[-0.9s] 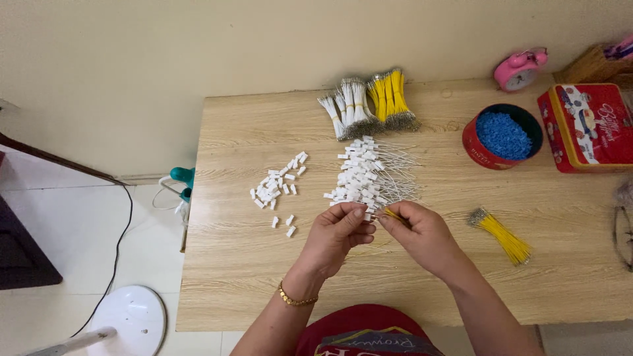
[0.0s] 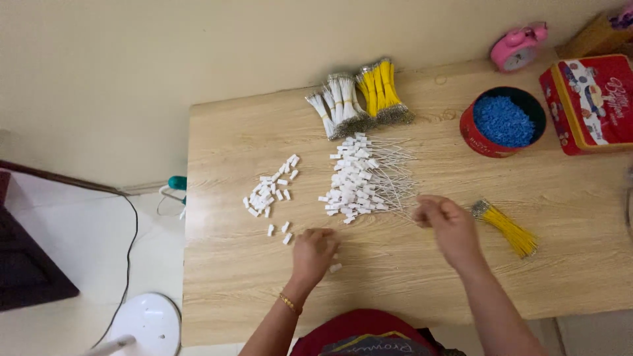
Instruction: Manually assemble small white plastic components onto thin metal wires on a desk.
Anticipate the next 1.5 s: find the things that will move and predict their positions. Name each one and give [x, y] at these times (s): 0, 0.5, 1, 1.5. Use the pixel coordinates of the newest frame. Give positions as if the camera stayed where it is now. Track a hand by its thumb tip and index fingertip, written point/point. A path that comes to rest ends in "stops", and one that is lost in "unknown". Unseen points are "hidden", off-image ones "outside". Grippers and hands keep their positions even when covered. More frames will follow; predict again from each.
small bunch of yellow wires: [423, 222] [450, 219] [443, 190] [382, 203]
white plastic connector with wire: hidden hidden [390, 168] [347, 203]
left hand: [338, 240]/[333, 232] [380, 160]/[382, 153] [392, 175]/[392, 167] [343, 209]/[343, 195]
right hand: [427, 204]/[418, 204] [448, 222]/[441, 219] [432, 195]/[431, 185] [374, 216]/[373, 210]

